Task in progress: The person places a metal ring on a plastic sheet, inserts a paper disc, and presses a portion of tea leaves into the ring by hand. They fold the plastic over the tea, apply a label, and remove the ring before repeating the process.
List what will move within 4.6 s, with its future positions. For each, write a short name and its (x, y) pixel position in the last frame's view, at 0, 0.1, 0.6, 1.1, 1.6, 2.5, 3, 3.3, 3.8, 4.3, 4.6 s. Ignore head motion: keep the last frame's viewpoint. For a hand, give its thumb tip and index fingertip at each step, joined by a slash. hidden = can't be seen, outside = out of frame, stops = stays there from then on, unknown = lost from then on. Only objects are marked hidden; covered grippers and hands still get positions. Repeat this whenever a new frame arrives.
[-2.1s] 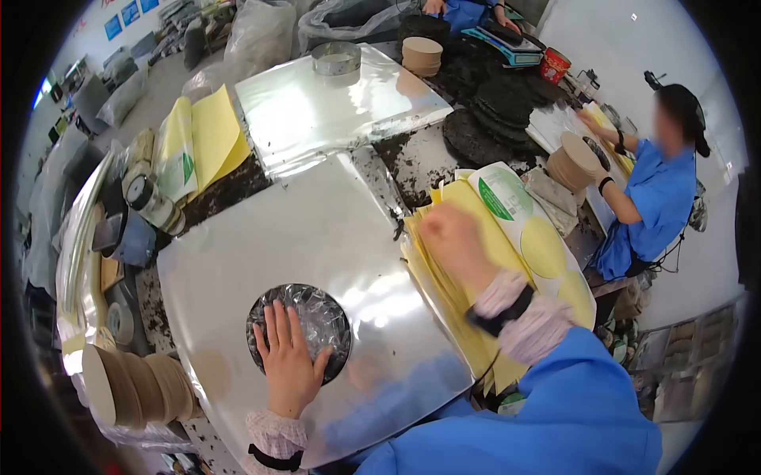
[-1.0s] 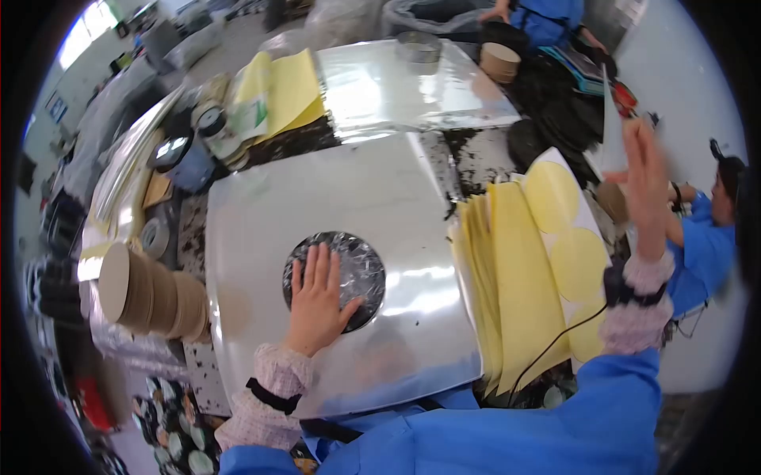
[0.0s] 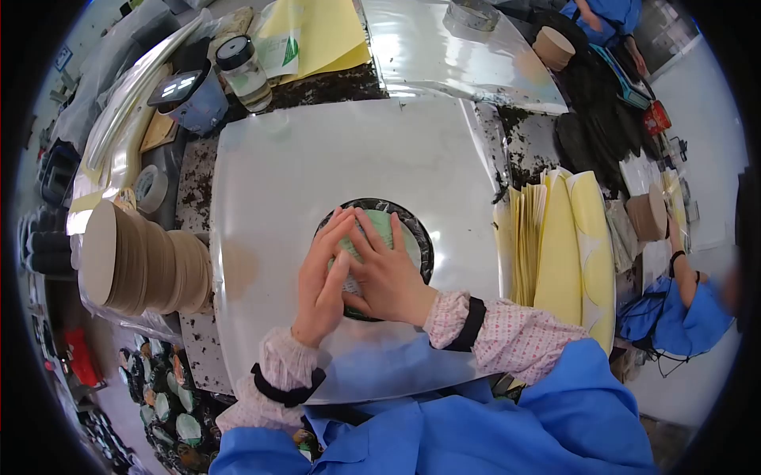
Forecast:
metal ring mold: (375, 259) (375, 259) (375, 259) (375, 259) (375, 259) (375, 259) (365, 246) (359, 279) (403, 308) (387, 285) (350, 370)
plastic-wrapped tea cake: (375, 259) (375, 259) (375, 259) (375, 259) (375, 259) (375, 259) (375, 259) (361, 252) (195, 284) hidden hidden
round green label: (373, 259) (374, 260) (367, 261) (367, 261) (367, 261) (367, 261) (367, 261) (361, 256) (193, 294) hidden hidden
clear plastic sheet: hidden hidden hidden hidden hidden hidden hidden hidden (351, 246) (370, 228) (376, 230)
left hand: (344, 254)/(352, 218) (332, 240)/(338, 214) (308, 280)/(306, 278) (320, 303)/(302, 292) (328, 271)/(302, 257) (311, 255)/(277, 246) (342, 230)/(329, 201) (392, 282)/(374, 242) (139, 347)/(132, 325) (288, 395)/(283, 389) (279, 394)/(278, 386)
right hand: (339, 296)/(331, 237) (337, 296)/(331, 236) (343, 258)/(323, 249) (332, 254)/(324, 251) (327, 250)/(320, 246) (343, 272)/(328, 241) (371, 211)/(368, 191) (383, 246)/(370, 232) (453, 279)/(446, 266) (416, 348)/(429, 324) (405, 411)/(412, 388)

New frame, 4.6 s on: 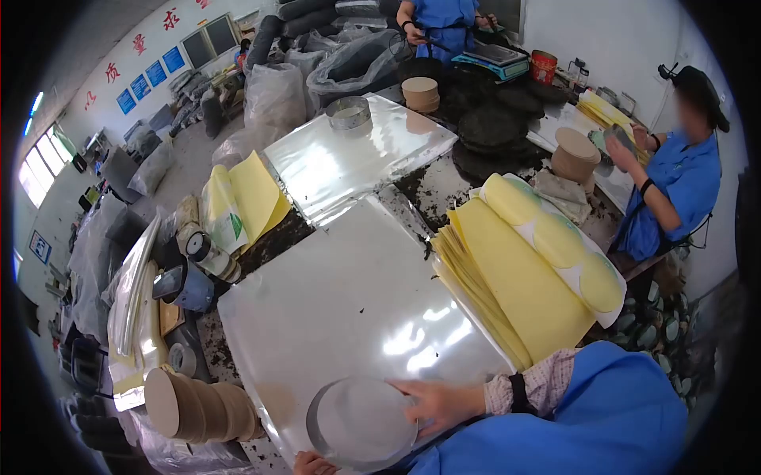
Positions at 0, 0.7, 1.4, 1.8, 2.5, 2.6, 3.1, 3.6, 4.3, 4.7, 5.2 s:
metal ring mold: (363, 424) (341, 351) stops
clear plastic sheet: (357, 327) (354, 339) (354, 339) (354, 339) (354, 339) (354, 339) (354, 339) (354, 339) (354, 339) (351, 346) (349, 347)
brown paper disc: hidden (164, 397) (163, 384) (325, 332) hidden hidden hidden hidden hidden hidden hidden
dark tea leaf disc: hidden (491, 128) (421, 130) (393, 192) (306, 332) (301, 328) (322, 345) (309, 334) hidden hidden hidden
dark tea leaf disc: hidden hidden (428, 139) (401, 197) (389, 205) (389, 205) (389, 205) (382, 168) (333, 344) (334, 345) (347, 355)
left hand: (334, 470)/(331, 463) (256, 446)/(246, 435) (177, 402)/(168, 394) (331, 372)/(332, 357) (328, 361)/(305, 343) (328, 353)/(294, 318) (343, 376)/(314, 337) (339, 356)/(314, 326) (306, 355)/(296, 340) (284, 393)/(272, 390) (376, 389)/(333, 358)
right hand: (416, 438)/(411, 419) (432, 426)/(412, 410) (436, 163)/(426, 143) (406, 215)/(395, 199) (352, 365)/(321, 324) (347, 342)/(314, 290) (347, 357)/(327, 329) (400, 182)/(396, 169) (329, 381)/(304, 348) (333, 378)/(309, 349) (349, 351)/(333, 334)

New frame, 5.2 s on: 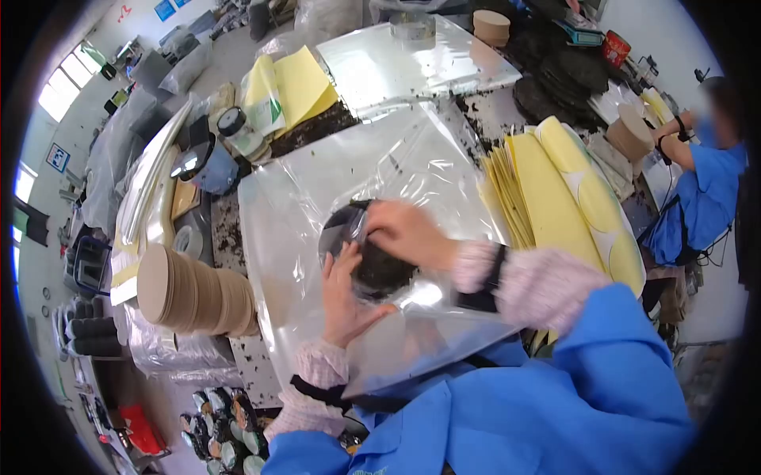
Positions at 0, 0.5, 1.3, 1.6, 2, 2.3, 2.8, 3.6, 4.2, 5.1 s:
metal ring mold: (369, 252) (369, 252) (369, 252) (369, 252) (369, 252) (369, 252) (369, 252) (369, 252) (369, 252) (391, 285)
clear plastic sheet: (371, 249) (370, 238) (363, 233) (369, 250) (372, 253) stops
yellow label backing sheet: (591, 202) (591, 202) (591, 202) (591, 202) (591, 202) (591, 202) (558, 217) (551, 214) stops
round green label: hidden hidden hidden hidden hidden hidden (632, 251) (457, 214) (367, 248) (374, 257)
left hand: (398, 295)/(360, 249) (370, 273)/(362, 252) (391, 253)/(355, 231) (387, 269)/(375, 255) (395, 259)/(366, 222) (385, 258)/(372, 225) (390, 275)/(391, 253) (398, 265)/(368, 231) (343, 252)/(323, 220) (370, 306)/(359, 285)
right hand: (377, 246)/(365, 223) (449, 238)/(456, 194) (362, 184)/(353, 156) (370, 204)/(361, 193) (379, 253)/(378, 245) (528, 172)/(537, 155) (586, 258)/(595, 242) (465, 256)/(467, 220) (352, 266)/(345, 223) (424, 239)/(407, 226)

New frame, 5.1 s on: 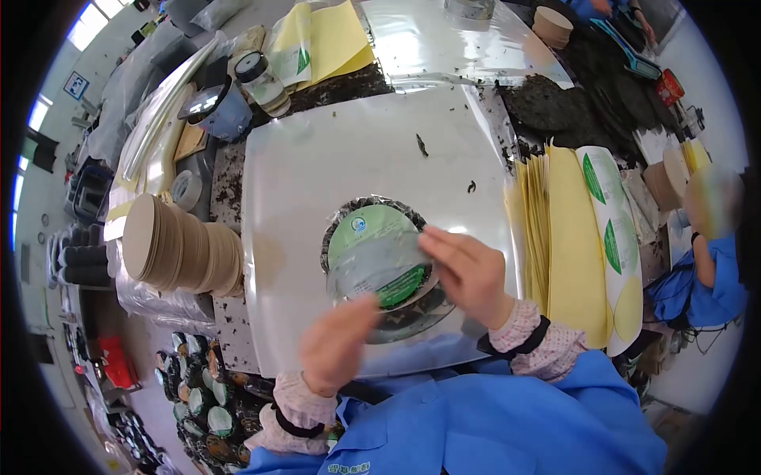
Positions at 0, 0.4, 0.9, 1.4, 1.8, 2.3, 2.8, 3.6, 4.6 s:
metal ring mold: (391, 289) (417, 320) (414, 309) (319, 370) (380, 217) stops
clear plastic sheet: (376, 249) (245, 312) hidden hidden hidden hidden hidden hidden hidden
dark tea leaf disc: (376, 249) (245, 311) hidden hidden hidden hidden hidden hidden hidden
round green label: (378, 255) (239, 314) hidden hidden hidden hidden hidden hidden hidden
brown paper disc: hidden hidden hidden (137, 236) (137, 236) (142, 232) (372, 210) hidden hidden
dark tea leaf disc: hidden hidden hidden hidden (543, 100) (541, 107) (444, 105) (373, 221) hidden
dark tea leaf disc: hidden hidden hidden hidden hidden hidden (562, 107) (562, 107) (387, 188)
left hand: (363, 308)/(356, 283) (211, 323)/(214, 312) (300, 371)/(293, 364) (265, 344)/(260, 347) (181, 303)/(182, 282) (154, 260)/(148, 246) (380, 259)/(387, 245) (366, 261)/(351, 213) (321, 223)/(309, 195)
right hand: (439, 248)/(424, 233) (457, 277)/(448, 260) (447, 346)/(449, 316) (371, 387)/(356, 359) (441, 358)/(434, 333) (526, 125)/(532, 100) (486, 167)/(475, 127) (383, 229)/(381, 192) (428, 247)/(403, 222)

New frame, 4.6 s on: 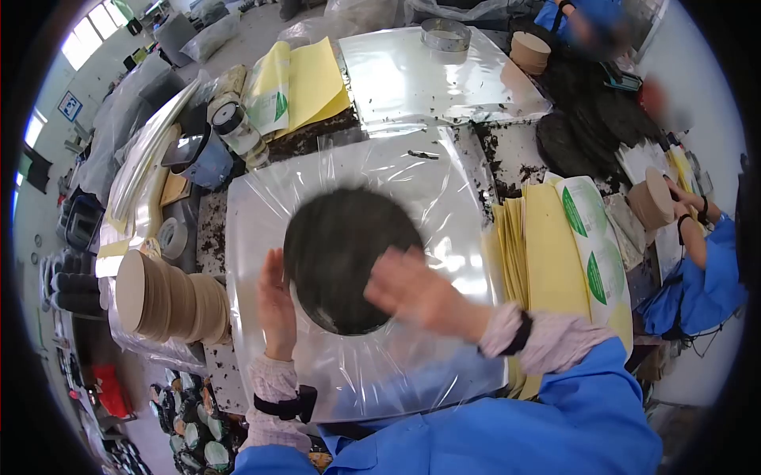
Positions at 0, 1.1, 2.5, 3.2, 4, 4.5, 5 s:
clear plastic sheet: (363, 273) (360, 276) (367, 264) (362, 300) stops
dark tea leaf disc: (354, 258) (351, 280) (363, 301) stops
round green label: (604, 275) (604, 275) (604, 275) (604, 275) (604, 275) (608, 269) (587, 287)
left hand: (298, 283)/(286, 255) (248, 302)/(243, 300) (368, 307)/(344, 257) (370, 326)/(359, 291) (381, 317)/(369, 277) stops
right hand: (400, 306)/(374, 285) (333, 317)/(321, 268) (400, 299)/(389, 284) (363, 282)/(360, 267) (376, 299)/(378, 294) (592, 288)/(595, 279) (564, 295)/(585, 270)

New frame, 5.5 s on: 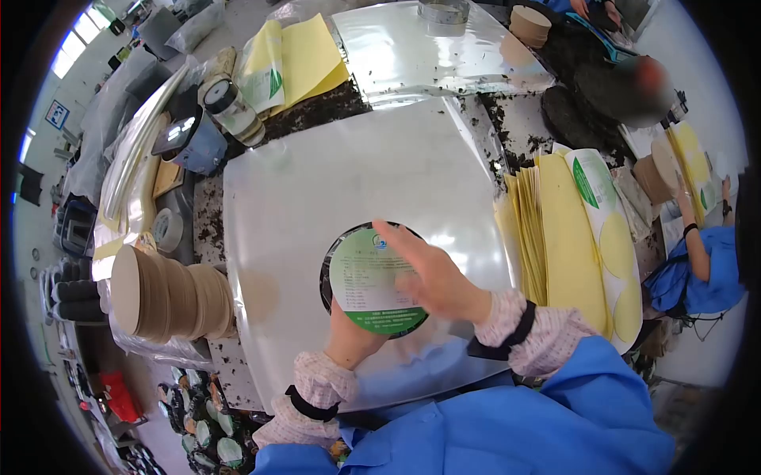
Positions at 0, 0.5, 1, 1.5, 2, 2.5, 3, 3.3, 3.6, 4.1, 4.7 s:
metal ring mold: (376, 279) (376, 279) (384, 326) (405, 346) (388, 339) (336, 426) (362, 255) (362, 255) (362, 255) (362, 255) hidden
round green label: (378, 281) (374, 281) (368, 299) hidden hidden hidden hidden hidden hidden hidden hidden
clear plastic sheet: hidden hidden (363, 262) (363, 262) (362, 255) (372, 247) stops
brown paper disc: hidden hidden hidden hidden hidden (125, 292) (125, 292) (124, 287) (125, 289) (186, 281) hidden
dark tea leaf disc: hidden hidden hidden hidden hidden hidden (589, 116) (589, 116) (587, 110) (554, 73) (343, 265)
dark tea leaf disc: hidden hidden hidden hidden hidden hidden (582, 124) (582, 124) (582, 124) (550, 84) (520, 107)
left hand: (402, 312)/(387, 273) (317, 259)/(327, 233) (399, 361)/(389, 323) (172, 431)/(164, 409) (308, 408)/(301, 394) (287, 390)/(288, 388) (293, 393)/(289, 387) (131, 309)/(121, 291) (144, 299)/(131, 283) (215, 348)/(202, 337) (355, 318)/(327, 262)
right hand: (388, 285)/(384, 226) (346, 305)/(338, 258) (433, 294)/(413, 277) (443, 306)/(432, 290) (430, 388)/(435, 363) (404, 447)/(401, 428) (410, 348)/(405, 315) (514, 375)/(506, 361) (563, 138)/(575, 113) (568, 106)/(569, 90) (404, 300)/(381, 275)

